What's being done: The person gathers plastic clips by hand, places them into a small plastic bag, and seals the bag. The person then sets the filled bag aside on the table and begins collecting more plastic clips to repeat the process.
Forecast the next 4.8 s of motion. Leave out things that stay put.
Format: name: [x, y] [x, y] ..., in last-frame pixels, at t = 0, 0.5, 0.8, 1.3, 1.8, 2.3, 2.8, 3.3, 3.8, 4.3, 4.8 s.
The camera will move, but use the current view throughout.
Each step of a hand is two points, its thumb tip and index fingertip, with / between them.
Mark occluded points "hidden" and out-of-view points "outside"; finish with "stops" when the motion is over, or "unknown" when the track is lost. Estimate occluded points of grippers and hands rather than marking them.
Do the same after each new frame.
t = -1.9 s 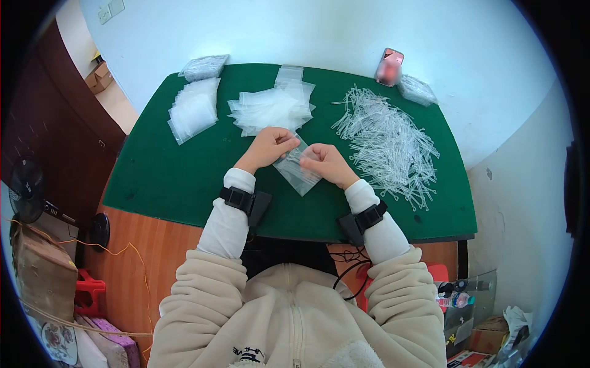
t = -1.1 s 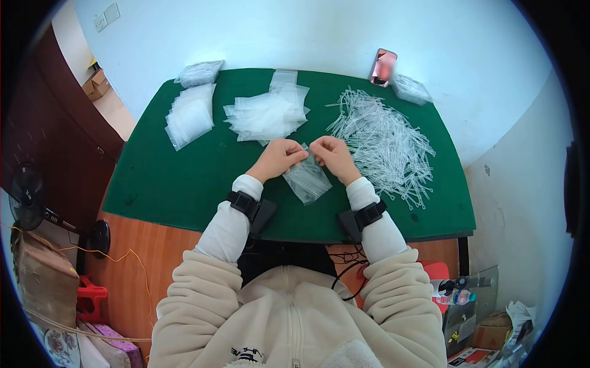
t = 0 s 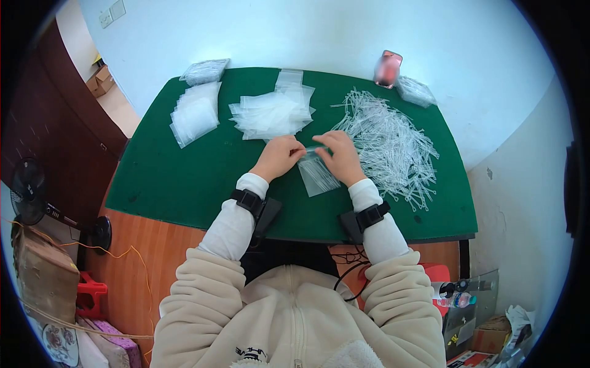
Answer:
small clear zip bag filled with plastic clips: [318, 172] [319, 172] [312, 178] [311, 173] [316, 177] [306, 175] [304, 179] [305, 178] [312, 169] [306, 180] [302, 183]
left hand: [303, 152]/[301, 150] [303, 153]/[301, 152] [309, 155]/[306, 154] [300, 154]/[297, 152] [305, 157]/[302, 155] [301, 149]/[297, 148] [305, 159]/[300, 157] [305, 156]/[302, 154] [291, 147]/[285, 147] [305, 157]/[300, 156] [309, 159]/[303, 158]
right hand: [320, 146]/[322, 143] [326, 149]/[328, 148] [316, 152]/[318, 153] [322, 151]/[323, 150] [318, 155]/[320, 154] [319, 155]/[322, 154] [318, 155]/[320, 153] [312, 154]/[315, 153] [322, 150]/[324, 150] [314, 154]/[317, 153] [314, 156]/[315, 155]

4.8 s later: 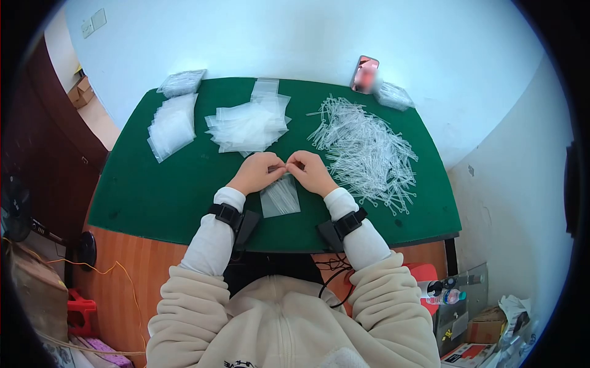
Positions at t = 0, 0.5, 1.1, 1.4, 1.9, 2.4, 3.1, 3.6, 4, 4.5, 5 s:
small clear zip bag filled with plastic clips: [279, 194] [282, 188] [288, 188] [290, 183] [285, 187] [280, 160] [280, 150] [279, 151] [276, 152] [278, 153] [284, 157]
left hand: [285, 170]/[280, 169] [273, 168]/[270, 167] [280, 167]/[278, 166] [273, 164]/[271, 162] [281, 167]/[278, 166] [267, 144]/[268, 148] [264, 138]/[265, 148] [257, 137]/[260, 144] [256, 138]/[259, 138] [257, 134]/[261, 131] [267, 141]/[271, 146]
right hand: [290, 166]/[292, 166] [295, 164]/[298, 163] [296, 165]/[298, 164] [299, 160]/[301, 159] [293, 162]/[295, 161] [295, 155]/[296, 160] [298, 151]/[298, 147] [294, 158]/[296, 146] [290, 161]/[292, 141] [294, 154]/[289, 153] [301, 147]/[295, 150]

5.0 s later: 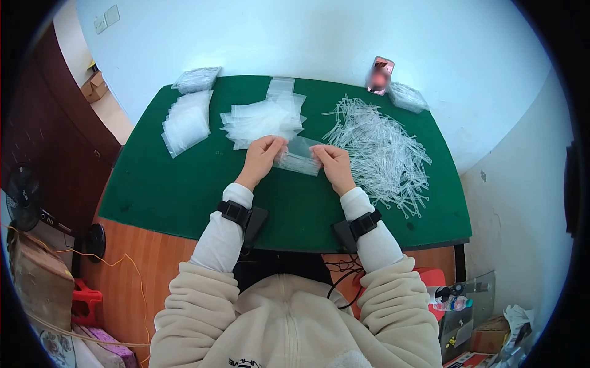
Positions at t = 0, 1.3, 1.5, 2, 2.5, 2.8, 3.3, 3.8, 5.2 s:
small clear zip bag filled with plastic clips: [300, 156] [308, 180] [298, 177] [214, 151] [184, 139] stops
left hand: [283, 139]/[287, 145] [295, 162]/[291, 164] [287, 160]/[283, 162] [199, 156]/[199, 159] [178, 150]/[166, 150] [218, 130]/[205, 118] [308, 155]/[309, 153] [307, 156]/[309, 149] [308, 156]/[313, 157]
right hand: [316, 147]/[310, 150] [310, 154]/[311, 161] [307, 158]/[309, 164] [318, 152]/[319, 154] [345, 152]/[353, 146] [351, 153]/[350, 152] [344, 158]/[342, 154] [338, 162]/[342, 157] [325, 148]/[321, 147]

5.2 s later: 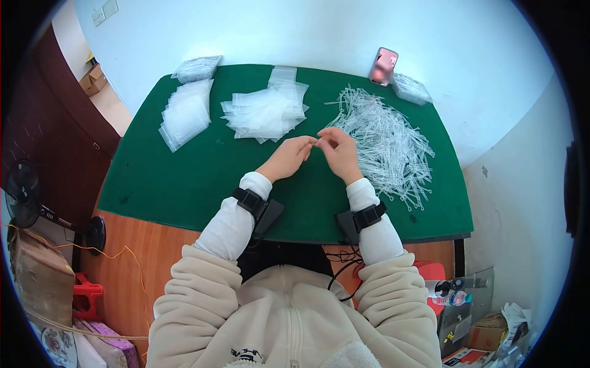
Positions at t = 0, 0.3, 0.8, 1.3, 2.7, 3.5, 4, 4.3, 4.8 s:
bunch of clear plastic clips: [313, 144] [292, 132] [293, 133] [295, 135] [308, 153] [298, 138] [294, 135] [307, 144] [313, 152]
left hand: [310, 145]/[315, 146] [292, 130]/[297, 133] [293, 131]/[298, 134] [295, 133]/[301, 136] [314, 143]/[323, 151] [302, 136]/[310, 140] [298, 133]/[306, 134] [306, 141]/[314, 144] [316, 149]/[326, 154]
right hand: [327, 137]/[324, 136] [361, 141]/[358, 138] [360, 146]/[357, 145] [349, 146]/[351, 144] [321, 138]/[319, 135] [363, 163]/[362, 161] [335, 148]/[333, 146] [318, 154]/[318, 148] [326, 143]/[326, 134]

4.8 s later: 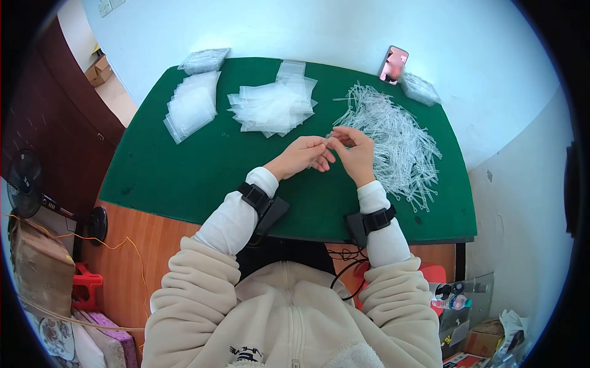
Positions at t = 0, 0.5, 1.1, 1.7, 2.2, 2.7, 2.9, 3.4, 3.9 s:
bunch of clear plastic clips: [321, 148] [321, 141] [303, 131] [308, 133] [316, 149] [318, 148] [319, 146] [321, 144] [302, 130]
left hand: [324, 145]/[334, 150] [322, 141]/[329, 146] [306, 128]/[314, 133] [310, 131]/[318, 137] [320, 140]/[328, 148] [322, 142]/[329, 150] [323, 143]/[330, 150] [322, 144]/[330, 149] [306, 128]/[313, 131]
right hand: [334, 139]/[334, 130] [342, 135]/[341, 131] [359, 142]/[358, 142] [328, 146]/[331, 122] [329, 141]/[331, 127] [328, 143]/[329, 133] [329, 142]/[329, 133] [328, 142]/[330, 136] [355, 147]/[354, 146]

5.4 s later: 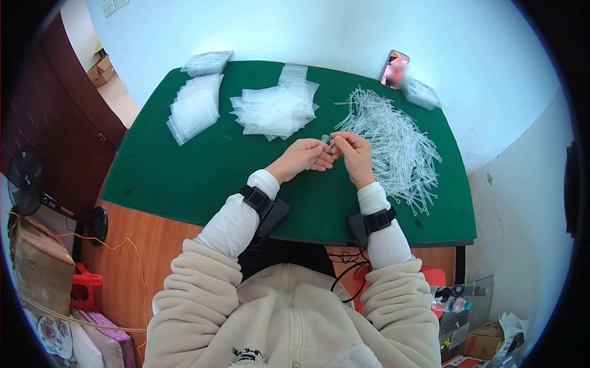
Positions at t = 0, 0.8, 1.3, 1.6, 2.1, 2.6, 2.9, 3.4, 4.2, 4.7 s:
bunch of clear plastic clips: [319, 150] [323, 149] [311, 137] [311, 137] [307, 135] [316, 145] [319, 151] [320, 154] [325, 151] [326, 153]
left hand: [322, 145]/[330, 152] [326, 151]/[333, 154] [316, 137]/[324, 140] [315, 136]/[321, 138] [311, 134]/[318, 135] [318, 145]/[324, 149] [322, 150]/[327, 155] [325, 152]/[331, 157] [327, 156]/[330, 160] [326, 157]/[330, 161]
right hand: [335, 139]/[333, 138] [334, 142]/[333, 137] [354, 152]/[356, 150] [351, 156]/[353, 155] [341, 152]/[341, 152] [327, 156]/[326, 152] [333, 150]/[336, 145] [339, 141]/[339, 133] [329, 150]/[330, 140] [327, 150]/[330, 139]

